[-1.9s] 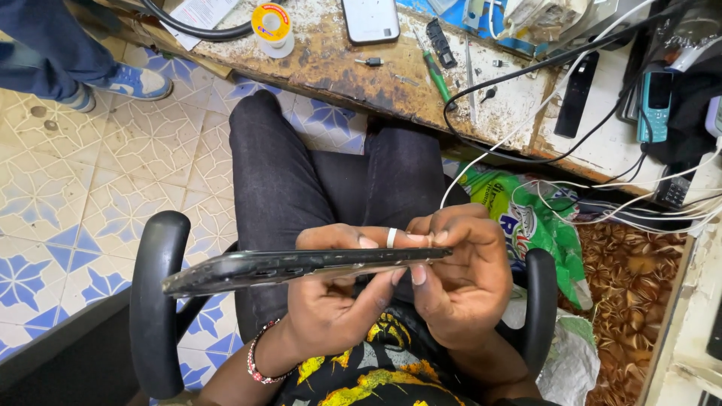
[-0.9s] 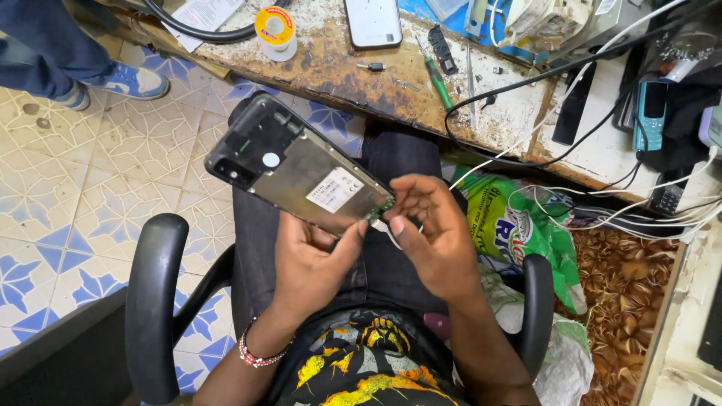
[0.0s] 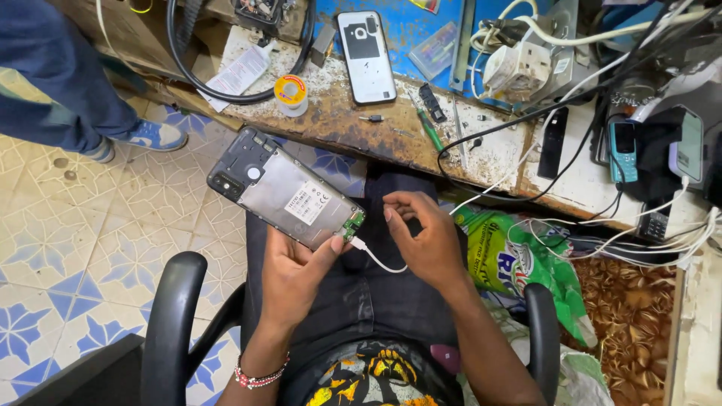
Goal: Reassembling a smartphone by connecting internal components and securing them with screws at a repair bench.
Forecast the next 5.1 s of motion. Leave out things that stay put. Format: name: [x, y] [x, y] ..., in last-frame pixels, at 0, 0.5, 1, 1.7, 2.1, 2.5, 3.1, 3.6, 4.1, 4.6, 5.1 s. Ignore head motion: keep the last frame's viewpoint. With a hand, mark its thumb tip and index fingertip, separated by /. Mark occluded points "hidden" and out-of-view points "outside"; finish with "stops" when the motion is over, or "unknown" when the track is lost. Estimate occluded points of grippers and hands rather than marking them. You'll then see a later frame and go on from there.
opened black smartphone: [287, 192] [286, 197] [289, 196] [305, 208] [304, 207] [310, 212] [313, 210] [319, 211] [321, 212] [326, 214] [332, 213]
black plastic speaker cover: [432, 103] [425, 92] [430, 134] [406, 254] [399, 264] [380, 261] [381, 259] [389, 255] [392, 262] stops
white charging cable: [489, 191] [504, 197] [435, 223] [478, 201] stops
left hand: [335, 239]/[304, 199] [321, 243]/[300, 197] [323, 249]/[304, 198] [335, 258]/[322, 211] [331, 258]/[315, 210] [336, 265]/[320, 217] [348, 281]/[334, 224] [362, 273]/[339, 214] [361, 274]/[343, 230] [374, 278]/[356, 252] [360, 281]/[364, 247]
right hand: [390, 209]/[387, 195] [429, 109]/[431, 107] [429, 140]/[425, 120] [420, 260]/[418, 237] [411, 261]/[412, 251] [399, 257]/[401, 255] [397, 251]/[401, 249] [392, 259]/[413, 224] [371, 287]/[415, 229] [384, 285]/[412, 233] [385, 285]/[414, 230]

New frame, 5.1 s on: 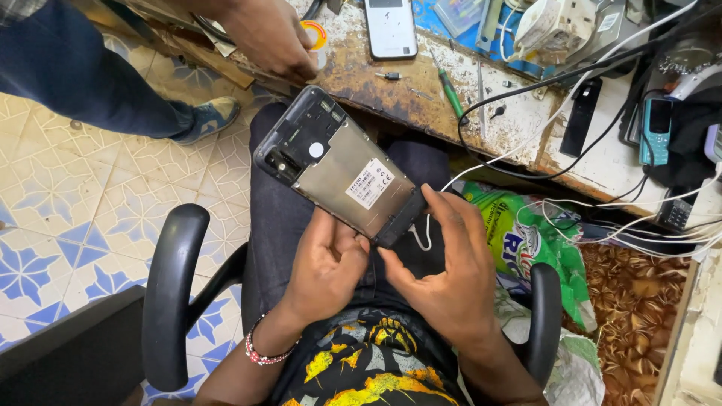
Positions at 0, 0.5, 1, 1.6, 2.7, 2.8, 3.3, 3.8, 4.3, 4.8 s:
opened black smartphone: [340, 167] [343, 165] [343, 165] [342, 164] [344, 165] [345, 165] [345, 163] [330, 154] [317, 148] [333, 154]
black plastic speaker cover: [402, 219] [403, 220] [405, 219] [407, 216] [409, 215] [409, 216] [396, 215] [376, 205] [365, 200] [372, 207]
green-handled screwdriver: [449, 90] [449, 90] [449, 90] [449, 90] [449, 90] [449, 90] [449, 90] [457, 91] [490, 115] [397, 251]
white charging cable: [496, 159] [495, 159] [495, 158] [496, 158] [483, 141] [484, 142] [484, 139] [452, 170] [466, 147] [458, 155]
left hand: [365, 240]/[371, 205] [368, 239]/[373, 199] [370, 241]/[373, 193] [369, 237]/[373, 208] [372, 237]/[375, 210] [372, 237]/[373, 205] [367, 235]/[366, 170] [371, 215]/[348, 169] [364, 209]/[339, 165] [376, 218]/[360, 188]
right hand: [390, 247]/[426, 190] [390, 250]/[426, 189] [393, 250]/[430, 187] [394, 247]/[431, 187] [393, 247]/[430, 186] [392, 245]/[430, 186] [380, 246]/[419, 188] [446, 111]/[464, 93] [478, 127]/[490, 109] [415, 265]/[423, 253]

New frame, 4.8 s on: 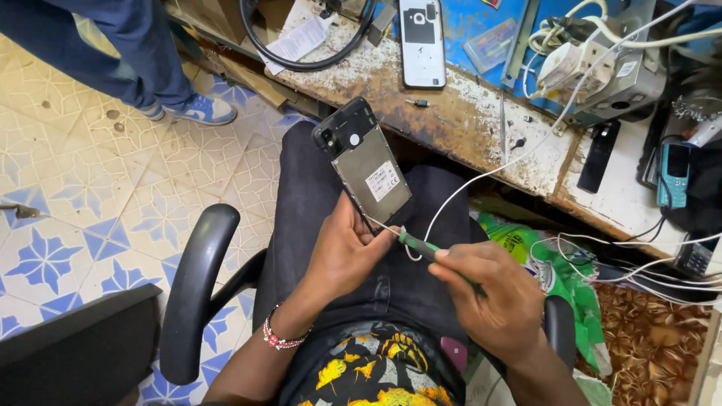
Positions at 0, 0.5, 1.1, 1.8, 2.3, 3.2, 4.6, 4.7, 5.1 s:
opened black smartphone: [363, 166] [362, 166] [370, 171] [372, 166] [385, 157] [385, 131] [421, 38] [418, 39] [404, 61]
black plastic speaker cover: [395, 218] [394, 217] [396, 222] [401, 217] [407, 205] [410, 174] [441, 78] [438, 79] [432, 114]
green-handled screwdriver: [423, 248] [416, 243] [404, 245] [413, 226] [435, 207] [417, 157] [486, 74] [491, 76] [482, 102]
white charging cable: [479, 176] [475, 175] [480, 175] [478, 173] [479, 163] [483, 154] [482, 167] [485, 166] [478, 174]
left hand: [397, 228]/[384, 200] [393, 229]/[382, 192] [392, 234]/[380, 204] [398, 228]/[387, 191] [405, 215]/[391, 177] [406, 182]/[394, 145] [430, 84]/[435, 65] [429, 86]/[433, 66] [424, 127]/[420, 98]
right hand: [434, 272]/[443, 260] [423, 265]/[430, 251] [412, 270]/[425, 260] [422, 247]/[425, 229] [412, 213]/[447, 213] [433, 191]/[429, 165] [492, 77]/[487, 68] [502, 81]/[498, 73] [485, 132]/[477, 114]

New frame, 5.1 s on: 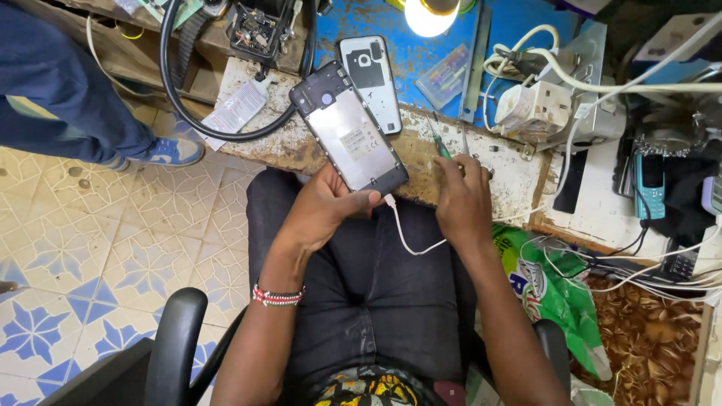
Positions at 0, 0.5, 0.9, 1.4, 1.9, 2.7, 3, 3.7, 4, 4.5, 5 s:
opened black smartphone: [349, 131] [352, 206] [349, 242] [349, 269] [343, 274] [349, 281] [347, 282] [345, 275] [339, 275] [345, 276] [345, 279]
black plastic speaker cover: [387, 182] [405, 257] [411, 296] [415, 318] [421, 314] [417, 317] [416, 317] [411, 317] [406, 321] [400, 335] [380, 350]
green-handled screwdriver: [441, 148] [440, 172] stops
white charging cable: [442, 241] [488, 234] [484, 239] [472, 252] [473, 249] [478, 250] [477, 250] [474, 252] [473, 254] [472, 265] [459, 291]
left hand: [380, 199]/[372, 163] [394, 274]/[385, 243] [383, 306]/[388, 270] [369, 342]/[381, 308] [375, 345]/[379, 307] [379, 344]/[388, 313] [379, 343]/[389, 324] [378, 352]/[381, 310] [384, 340]/[389, 303] [379, 351]/[371, 300] [379, 354]/[396, 299]
right hand: [448, 179]/[437, 162] [384, 295]/[436, 242] [387, 311]/[432, 270] [393, 340]/[441, 292] [401, 344]/[439, 287] [401, 345]/[438, 287] [400, 343]/[433, 287] [391, 345]/[430, 287] [392, 354]/[423, 287] [415, 327]/[406, 334] [387, 337]/[372, 343]

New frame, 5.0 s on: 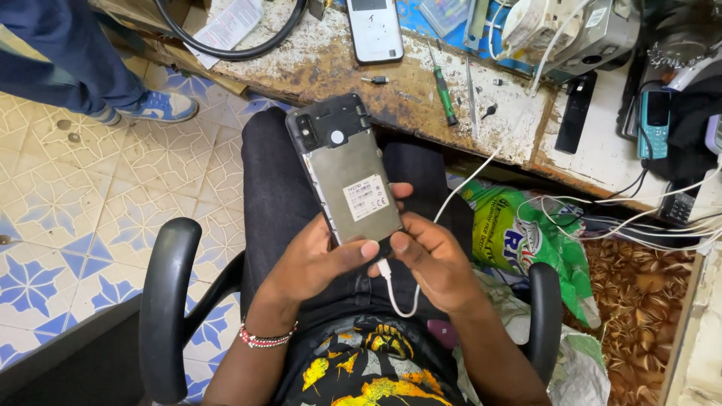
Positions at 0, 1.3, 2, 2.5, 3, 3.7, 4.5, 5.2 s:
opened black smartphone: [346, 176] [289, 162] [280, 166] [284, 176] [292, 168] [296, 171] [305, 170] [310, 174]
black plastic speaker cover: [381, 247] [309, 223] [313, 232] [314, 244] stops
green-handled screwdriver: [443, 91] [411, 51] [420, 169] [420, 188] [380, 238] [347, 261] [350, 245] [370, 241]
white charging cable: [464, 183] [423, 161] [429, 150] [433, 152] [414, 164] [399, 171] [402, 163] [407, 165]
left hand: [380, 246]/[399, 199] [247, 164]/[330, 140] [227, 163]/[343, 136] [230, 178]/[348, 149] [241, 165]/[342, 139] [251, 163]/[337, 142] [265, 165]/[334, 141] [278, 168]/[340, 148]
right hand: [389, 234]/[373, 244] [433, 58]/[424, 48] [449, 178]/[455, 170] [446, 202]/[452, 199] [426, 251]/[427, 253] [395, 261]/[386, 272] [399, 248]/[389, 257] [401, 249]/[412, 239]

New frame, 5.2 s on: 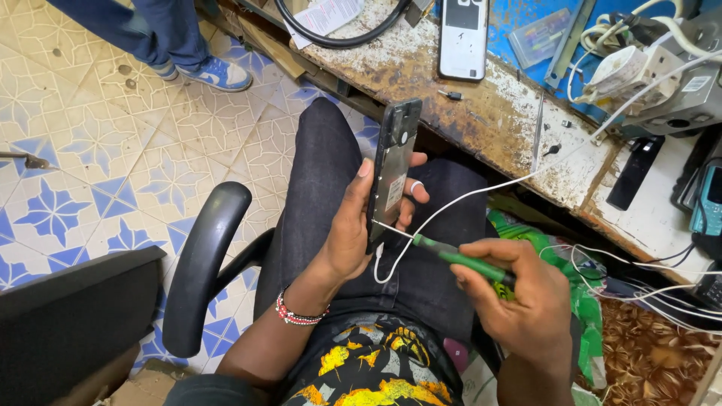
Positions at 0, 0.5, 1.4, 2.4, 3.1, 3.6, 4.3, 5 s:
opened black smartphone: [391, 175] [391, 172] [397, 173] [404, 183] [405, 184] [405, 185] [404, 180] [400, 180]
white charging cable: [491, 188] [492, 187] [492, 185] [497, 195] [498, 193] [496, 191] [497, 189] [517, 180]
left hand: [367, 163]/[422, 157] [365, 159]/[422, 156] [373, 158]/[427, 159] [380, 163]/[439, 172] [382, 165]/[441, 174] [380, 165]/[439, 172] [379, 162]/[436, 169] [378, 160]/[431, 170]
right hand: [461, 267]/[473, 260] [453, 269]/[463, 255] [454, 274]/[442, 273] [459, 286]/[459, 256] [458, 283]/[468, 269] [469, 269]/[471, 268] [453, 282]/[470, 259] [446, 265]/[458, 251]

